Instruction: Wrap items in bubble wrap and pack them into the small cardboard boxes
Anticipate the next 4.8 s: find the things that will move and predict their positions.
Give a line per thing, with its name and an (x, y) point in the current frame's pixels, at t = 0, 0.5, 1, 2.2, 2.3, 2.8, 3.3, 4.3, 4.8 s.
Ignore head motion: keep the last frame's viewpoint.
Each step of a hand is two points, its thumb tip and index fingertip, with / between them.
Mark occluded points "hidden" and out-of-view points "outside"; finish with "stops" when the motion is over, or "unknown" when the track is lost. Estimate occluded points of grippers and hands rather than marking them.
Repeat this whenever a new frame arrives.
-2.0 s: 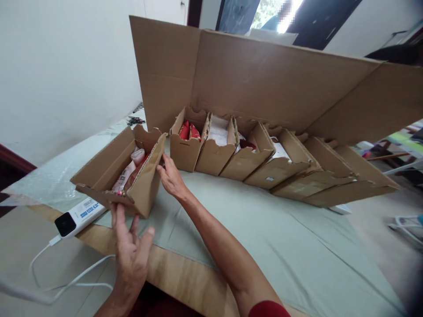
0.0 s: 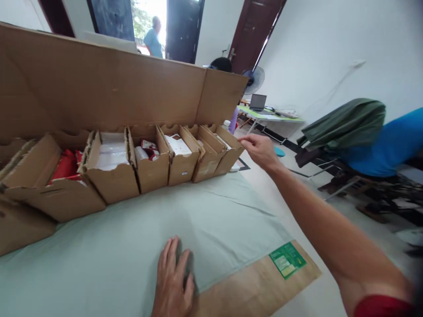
bubble wrap bundle: hidden hidden hidden hidden (167, 243) (162, 247) (163, 263) (160, 283) (159, 276)
folded bubble wrap piece: hidden hidden hidden hidden hidden hidden (223, 189) (156, 250) (156, 246)

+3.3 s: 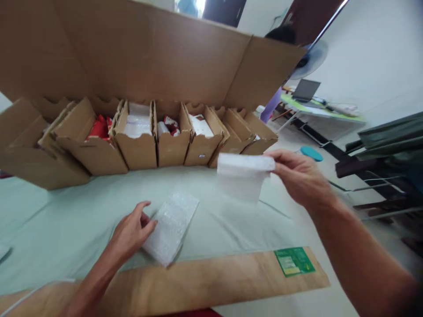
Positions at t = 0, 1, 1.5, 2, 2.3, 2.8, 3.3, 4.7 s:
bubble wrap bundle: (171, 229) (166, 243) (166, 237) (163, 239) (162, 240) (162, 232) (162, 223) (148, 232)
folded bubble wrap piece: (243, 176) (167, 217) (166, 214) (165, 218) (161, 217) hidden hidden hidden
folded bubble wrap piece: (201, 127) (201, 127) (201, 127) (206, 126) (210, 124) (165, 223) (162, 219) hidden
folded bubble wrap piece: (137, 122) (137, 122) (137, 122) (137, 122) (137, 122) (137, 122) (137, 122) (123, 182)
left hand: (153, 221)/(152, 208) (155, 219)/(149, 200) (153, 219)/(152, 205) (151, 222)/(156, 226) (150, 220)/(155, 222) (152, 217)/(155, 216) (150, 213)/(151, 205) (113, 211)/(138, 203)
right hand: (262, 162)/(261, 160) (212, 134)/(209, 135) (198, 142)/(199, 145) unknown

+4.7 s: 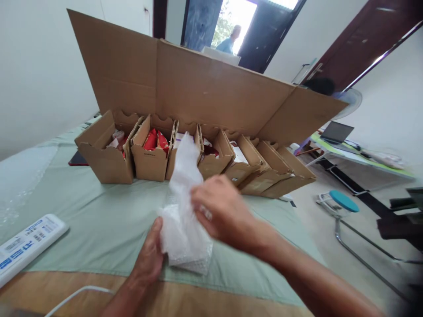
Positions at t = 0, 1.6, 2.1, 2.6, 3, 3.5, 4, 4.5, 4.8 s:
bubble wrap bundle: (188, 247) (197, 251) (175, 234) (188, 238) (193, 235) (164, 232) (163, 250) (132, 208) outside
folded bubble wrap piece: (185, 194) (186, 241) hidden hidden hidden hidden hidden hidden hidden
left hand: (165, 217)/(176, 214) (173, 230)/(174, 220) (152, 223)/(161, 211) (149, 224)/(152, 217) (151, 226)/(154, 217) (137, 227)/(145, 217) (165, 263)/(161, 240) (116, 217)/(111, 195) outside

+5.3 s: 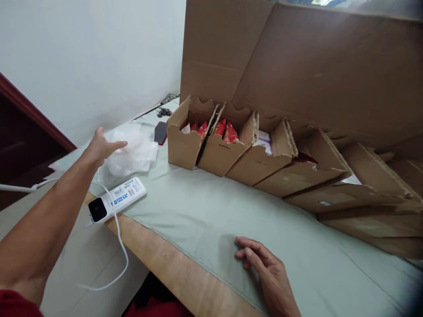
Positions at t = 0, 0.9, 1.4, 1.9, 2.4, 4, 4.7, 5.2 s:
small cardboard box with white Super carton: (405, 216) (405, 216) (405, 216) (405, 216) hidden (403, 264) (387, 248) (389, 245)
left hand: (127, 139)/(108, 127) (141, 177)/(137, 162) (179, 220)/(183, 202) (245, 275)/(247, 255) (234, 266)/(239, 256) (321, 255)/(314, 221) (303, 239)/(300, 218) (305, 257)/(292, 214)
right hand: (245, 246)/(237, 241) (243, 245)/(238, 242) (243, 246)/(236, 245) (378, 289)/(361, 275) unknown

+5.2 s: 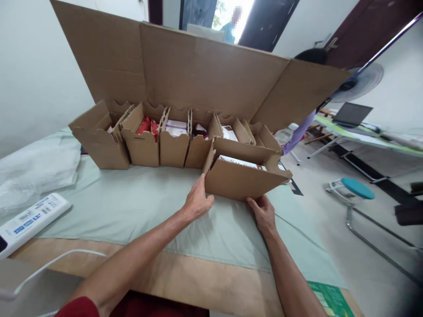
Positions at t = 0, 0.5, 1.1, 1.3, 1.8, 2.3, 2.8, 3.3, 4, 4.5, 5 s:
small cardboard box with white Super carton: (243, 171) (206, 164) (200, 162) stops
clear bubble wrap sheet: hidden hidden hidden hidden (44, 165) (175, 212) (175, 226) (188, 223) (179, 235) (179, 225) (186, 227)
right hand: (247, 197)/(250, 195) (217, 190)/(219, 188) (94, 185)/(81, 185) (52, 164)/(43, 166) (54, 146)/(47, 143) (223, 218)/(218, 217) (199, 212)/(197, 199) (248, 221)/(242, 222) (208, 232)/(207, 242) (209, 197)/(209, 203) (228, 205)/(227, 198)

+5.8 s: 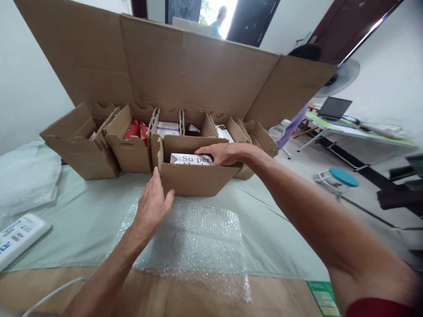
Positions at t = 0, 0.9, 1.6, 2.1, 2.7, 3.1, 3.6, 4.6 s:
small cardboard box with white Super carton: (196, 167) (196, 167) (196, 167) (196, 167) (190, 168) (186, 168) (182, 170) (182, 170)
clear bubble wrap sheet: (185, 245) (185, 245) (187, 242) (178, 244) (182, 246) (182, 246) (170, 244) (177, 251)
left hand: (173, 189)/(162, 164) (167, 217)/(166, 195) (146, 236)/(143, 222) (163, 233)/(164, 214) (169, 198)/(154, 179) (163, 194)/(153, 173) unknown
right hand: (211, 169)/(195, 157) (244, 174)/(235, 173) (229, 227)/(226, 213) (188, 235)/(182, 217) (208, 187)/(208, 183) (203, 195)/(204, 184) (216, 226)/(214, 210) (246, 265)/(233, 258)

